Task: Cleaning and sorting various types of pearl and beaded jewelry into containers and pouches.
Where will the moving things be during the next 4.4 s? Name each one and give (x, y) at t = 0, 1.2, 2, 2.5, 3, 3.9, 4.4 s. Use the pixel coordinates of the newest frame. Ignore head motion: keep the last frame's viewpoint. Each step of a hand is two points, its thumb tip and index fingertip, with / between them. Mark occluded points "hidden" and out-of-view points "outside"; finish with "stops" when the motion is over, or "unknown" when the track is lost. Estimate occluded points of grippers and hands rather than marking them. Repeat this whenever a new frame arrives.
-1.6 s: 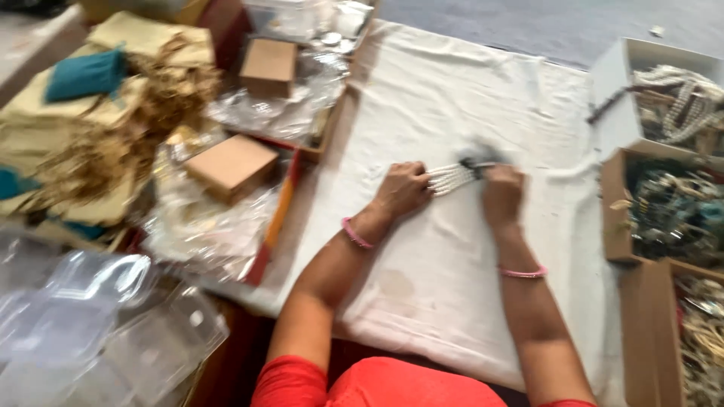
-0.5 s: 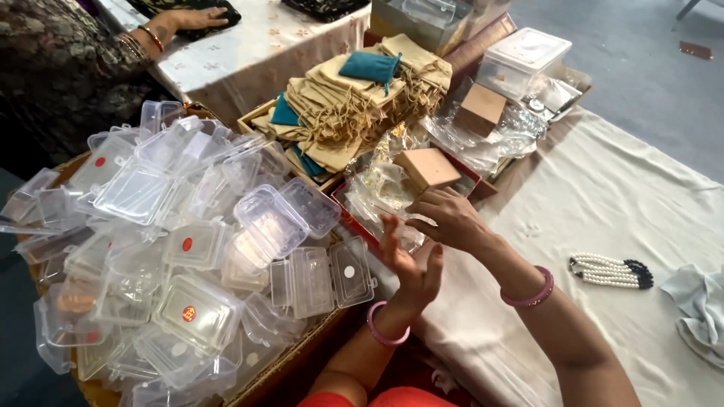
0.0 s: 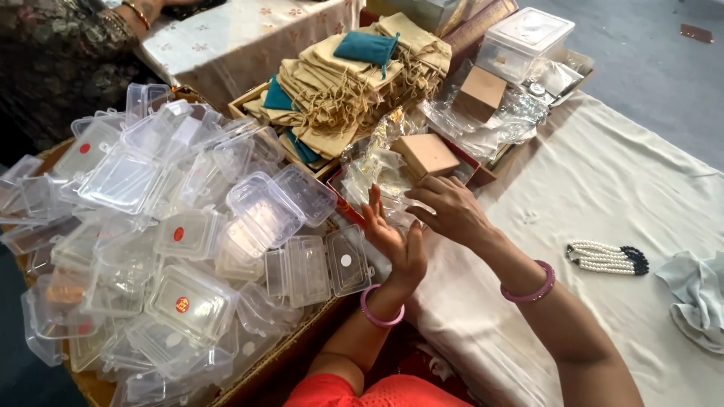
white and black pearl bracelet: (608, 259) (608, 259) (608, 259) (608, 259) (608, 259) (641, 277) (593, 262)
small clear plastic bag: hidden hidden (525, 129) (551, 202) (579, 233) (522, 193) (543, 194)
left hand: (411, 221)/(362, 204) (525, 138)/(522, 124) (514, 144)/(498, 120) (517, 146)/(505, 130) (568, 226)/(570, 221) (522, 210)/(536, 200) (550, 232)/(560, 228)
right hand: (412, 214)/(408, 199) (539, 149)/(538, 149) (546, 118)/(545, 122) (606, 206)/(610, 204) (598, 239)/(608, 246) (552, 262)/(562, 261) (607, 256)/(607, 260)

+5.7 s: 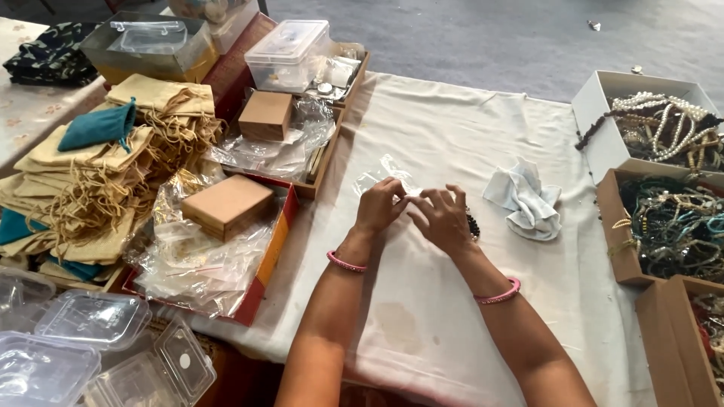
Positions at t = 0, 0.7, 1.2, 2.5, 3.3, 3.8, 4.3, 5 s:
white and black pearl bracelet: (468, 222) (479, 228) (413, 217) (448, 205) (430, 208) (411, 196) (412, 195) (398, 201)
small clear plastic bag: (385, 179) (388, 176) (399, 175) (391, 161) (403, 167) (380, 169) (381, 169) (389, 169)
left hand: (410, 198)/(402, 195) (396, 181)/(396, 175) (406, 194)/(415, 180) (388, 187)/(400, 171) (398, 203)/(416, 182) (398, 199)/(402, 172) (395, 199)/(403, 171) (394, 198)/(406, 176)
right hand: (413, 213)/(414, 201) (423, 209)/(438, 193) (412, 219)/(414, 201) (444, 196)/(443, 185) (434, 187)/(422, 191) (402, 181)/(402, 183) (413, 192)/(410, 178) (402, 212)/(404, 187)

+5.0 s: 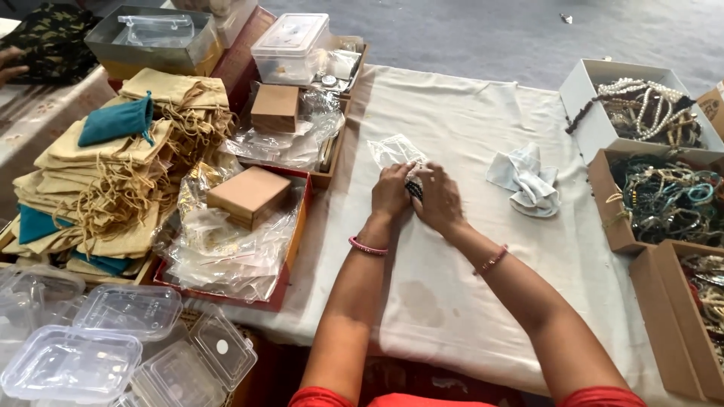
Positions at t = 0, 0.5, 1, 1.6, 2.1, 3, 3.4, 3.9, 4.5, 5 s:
white and black pearl bracelet: (415, 184) (421, 170) (415, 168) (444, 188) (426, 188) (415, 173) (420, 188) (435, 193) (421, 193) (418, 200)
small clear plastic bag: (397, 155) (403, 155) (400, 158) (446, 184) (430, 185) (418, 175) (424, 187) (440, 191) (429, 194) (428, 199)
left hand: (402, 184)/(413, 162) (410, 188)/(422, 162) (411, 178)/(420, 159) (424, 175)/(410, 151) (415, 172)/(415, 170) (408, 164)/(415, 150) (420, 172)/(423, 171) (426, 178)/(436, 162) (428, 179)/(429, 171) (416, 174)/(417, 161)
right hand: (412, 197)/(414, 172) (419, 180)/(421, 172) (424, 185)/(425, 175) (460, 157)/(463, 157) (448, 178)/(453, 174) (456, 175)/(460, 170) (453, 182)/(454, 177) (457, 172)/(454, 169) (468, 174)/(468, 160) (460, 186)/(456, 178)

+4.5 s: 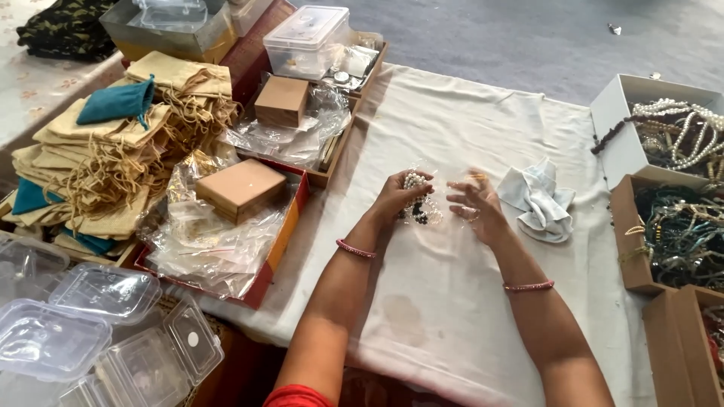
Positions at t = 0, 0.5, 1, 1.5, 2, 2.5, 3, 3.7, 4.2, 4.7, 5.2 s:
white and black pearl bracelet: (419, 199) (415, 206) (423, 204) (432, 203) (436, 206) (443, 195) (451, 202) (439, 179) (434, 196) stops
small clear plastic bag: (427, 201) (425, 206) (432, 205) (438, 204) (445, 201) (445, 194) (451, 201) (439, 177) (434, 196) stops
left hand: (427, 185)/(430, 177) (415, 179)/(418, 166) (427, 190)/(430, 180) (426, 194)/(432, 179) (423, 194)/(433, 191) (434, 200)/(431, 187) (449, 208)/(443, 172) (426, 188)/(428, 161) (434, 188)/(433, 182) (425, 186)/(424, 173) (420, 187)/(423, 171)
right hand: (467, 184)/(470, 170) (459, 195)/(457, 187) (457, 200)/(457, 191) (465, 192)/(466, 185) (472, 194)/(477, 189) (477, 182)/(466, 176) (460, 189)/(460, 179) (440, 205)/(433, 183) (446, 199)/(444, 183) (450, 195)/(451, 187) (449, 192)/(451, 178)

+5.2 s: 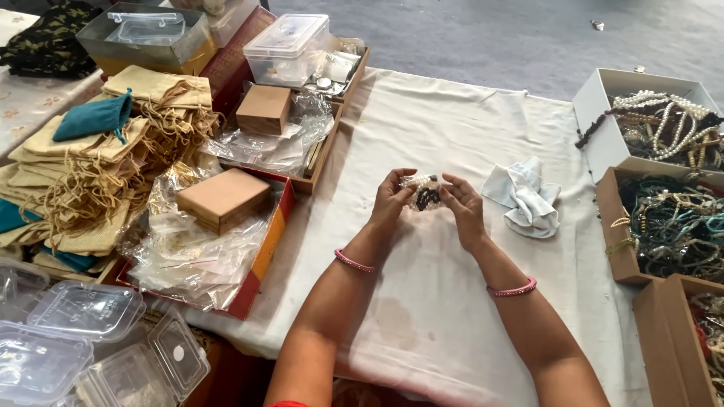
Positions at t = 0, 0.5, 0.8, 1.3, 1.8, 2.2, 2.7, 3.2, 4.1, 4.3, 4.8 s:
white and black pearl bracelet: (424, 192) (430, 192) (427, 196) (423, 185) (417, 191) (417, 194) (447, 177) (438, 181) (423, 192) (424, 190) (440, 183)
small clear plastic bag: (424, 192) (430, 192) (427, 196) (423, 185) (417, 191) (417, 194) (447, 177) (438, 181) (423, 192) (424, 190) (440, 183)
beige drawstring pouch: hidden hidden hidden hidden (154, 78) (206, 45) (399, 168) (394, 172) (401, 171) (400, 171) (393, 167)
left hand: (413, 186)/(415, 170) (422, 192)/(430, 171) (417, 194)/(424, 183) (420, 187)/(408, 151) (197, 93)/(168, 77) (237, 54)/(238, 58) (416, 184)/(414, 179) (415, 191)/(408, 179) (410, 186)/(412, 173) (409, 183)/(411, 174) (404, 185)/(408, 168)
right hand: (441, 190)/(443, 176) (428, 200)/(436, 172) (430, 195)/(425, 180) (426, 194)/(418, 187) (428, 201)/(415, 192) (425, 202)/(414, 196) (447, 182)/(457, 176) (443, 187)/(460, 170) (433, 193)/(435, 183) (433, 193)/(434, 182) (449, 188)/(455, 174)

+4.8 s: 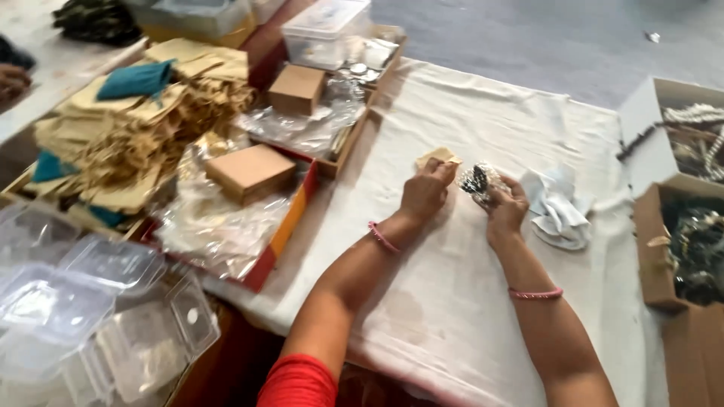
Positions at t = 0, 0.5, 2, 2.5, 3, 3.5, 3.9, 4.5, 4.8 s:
white and black pearl bracelet: (481, 182) (480, 186) (480, 188) (487, 182) (483, 179) (464, 194) (475, 203) (490, 194) (471, 187)
small clear plastic bag: (481, 182) (480, 186) (480, 188) (487, 182) (483, 179) (464, 194) (475, 203) (490, 194) (471, 187)
beige drawstring pouch: (437, 161) (292, 12) (269, 77) stops
beige drawstring pouch: hidden hidden (218, 19) (441, 79) (434, 162) (433, 165) (447, 163) (452, 160) (439, 159)
left hand: (444, 180)/(450, 163) (271, 18)/outside (197, 23)/(212, 24) (430, 90)/(416, 92) (450, 178)/(446, 175) (447, 179)/(459, 166) (467, 195)/(478, 182) (470, 195)/(467, 185) (461, 184)/(457, 176)
right hand: (490, 188)/(498, 175) (489, 189)/(496, 176) (489, 191)/(494, 176) (495, 187)/(502, 173) (490, 182)/(506, 171) (466, 195)/(472, 186) (468, 200)/(473, 190) (489, 183)/(497, 185) (468, 194)/(471, 182)

